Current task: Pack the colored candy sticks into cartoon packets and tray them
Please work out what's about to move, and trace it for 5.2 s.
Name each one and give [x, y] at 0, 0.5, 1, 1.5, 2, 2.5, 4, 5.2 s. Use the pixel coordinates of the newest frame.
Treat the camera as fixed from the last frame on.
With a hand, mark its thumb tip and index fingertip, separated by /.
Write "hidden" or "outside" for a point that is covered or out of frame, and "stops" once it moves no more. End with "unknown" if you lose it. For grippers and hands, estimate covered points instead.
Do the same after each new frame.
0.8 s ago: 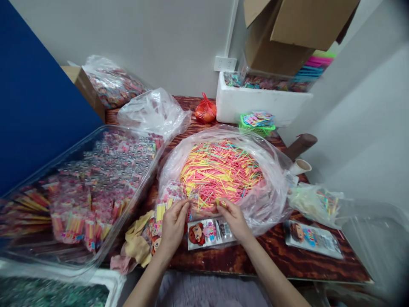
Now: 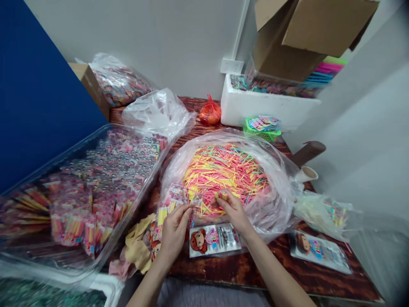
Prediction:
clear cartoon girl packet: [194, 209] [199, 215] [200, 217] [198, 216] [190, 221] [195, 234] [170, 214] hidden
small bunch of colored candy sticks: [221, 198] [221, 204] [222, 208] [219, 204] [222, 186] [222, 184] hidden hidden
left hand: [190, 210]/[194, 207] [193, 213]/[198, 210] [193, 215]/[198, 212] [192, 217]/[197, 214] [191, 215]/[196, 213] [197, 216]/[202, 213] [168, 209]/[159, 194] [173, 216]/[173, 202]
right hand: [217, 198]/[216, 200] [217, 205]/[215, 206] [217, 210]/[216, 211] [216, 206]/[216, 208] [221, 187]/[222, 191] [218, 181]/[216, 175] [229, 188]/[225, 189] [221, 165]/[221, 168]

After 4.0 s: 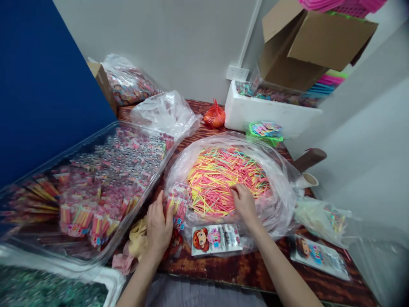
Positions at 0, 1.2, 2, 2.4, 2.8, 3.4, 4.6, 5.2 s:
small bunch of colored candy sticks: hidden [227, 163] [227, 203] [226, 229] [231, 227] [237, 226] stops
left hand: [173, 206]/[165, 191] [179, 212]/[179, 199] [228, 231]/[232, 211] [230, 236]/[230, 211] [218, 234]/[222, 225] [217, 232]/[217, 228] [208, 221]/[214, 219] [209, 216]/[211, 218]
right hand: [232, 190]/[228, 190] [226, 167]/[225, 169] [220, 227]/[212, 218] [224, 230]/[217, 221] [225, 226]/[219, 226] [229, 224]/[223, 225] stops

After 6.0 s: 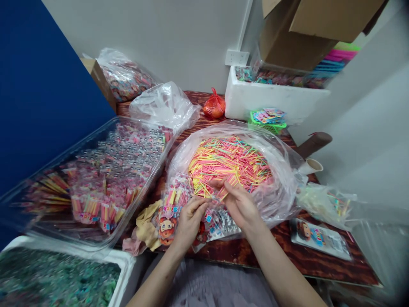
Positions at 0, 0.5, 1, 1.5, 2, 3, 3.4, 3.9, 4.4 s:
clear cartoon girl packet: [206, 222] [202, 226] [179, 201] hidden hidden hidden hidden hidden hidden
clear cartoon girl packet: hidden hidden [203, 231] [208, 233] [219, 223] [216, 220] [209, 221] stops
small bunch of colored candy sticks: [227, 188] [203, 204] hidden hidden hidden hidden hidden hidden hidden
left hand: [208, 204]/[213, 202] [201, 210]/[204, 206] [175, 196]/[171, 188] [205, 220]/[198, 206] [214, 216]/[216, 211] [211, 208]/[215, 211] [205, 206]/[209, 207] [209, 214]/[211, 221] [207, 210]/[212, 213]
right hand: [225, 182]/[221, 184] [207, 198]/[203, 203] [207, 208]/[202, 204] [209, 204]/[205, 197] [227, 210]/[227, 212] [223, 206]/[225, 216] [222, 206]/[220, 211] [235, 188]/[231, 185] [232, 182]/[229, 182]

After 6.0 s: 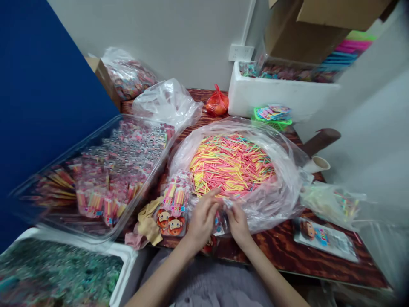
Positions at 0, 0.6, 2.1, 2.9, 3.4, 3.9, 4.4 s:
stack of filled cartoon candy packets: [174, 206] [174, 206] [174, 206] [174, 206] [179, 191] [177, 197] [177, 196]
clear cartoon girl packet: [219, 217] [210, 221] [208, 222] [202, 223] hidden hidden hidden
small bunch of colored candy sticks: [228, 203] [231, 201] [238, 184] [198, 197] hidden hidden hidden
left hand: [217, 205]/[223, 207] [204, 200]/[207, 202] [204, 206]/[209, 208] [198, 207]/[202, 203] [178, 194]/[167, 180] [179, 205]/[156, 185] [177, 209]/[163, 188]

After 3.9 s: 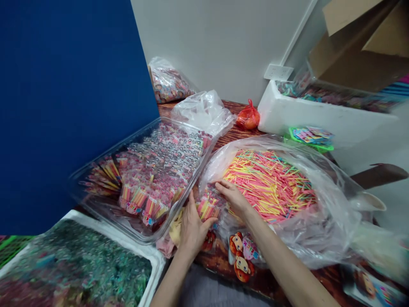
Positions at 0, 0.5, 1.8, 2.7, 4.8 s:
left hand: [213, 217]/[192, 191] [215, 221]/[200, 196] [212, 222]/[203, 198] [212, 220]/[203, 199] [211, 215]/[195, 198]
right hand: [216, 184]/[212, 184] [233, 181]/[216, 182] [214, 222]/[208, 219] [218, 223]/[210, 219] [212, 223]/[210, 198]

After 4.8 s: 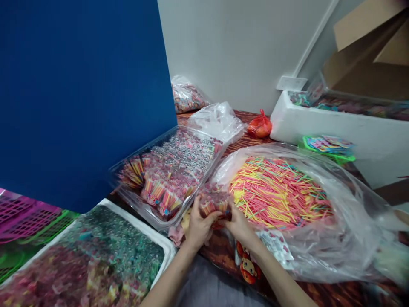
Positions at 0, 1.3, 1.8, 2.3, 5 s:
stack of filled cartoon candy packets: [214, 204] [217, 203] [200, 174] [133, 160] [148, 174]
left hand: [218, 211]/[205, 196] [226, 226]/[214, 191] [135, 188]/[136, 195] [126, 178]/[131, 177] unknown
right hand: [220, 220]/[218, 198] [219, 214]/[207, 190] [207, 164]/[207, 156] [141, 154]/[148, 146] [155, 181]/[158, 175]

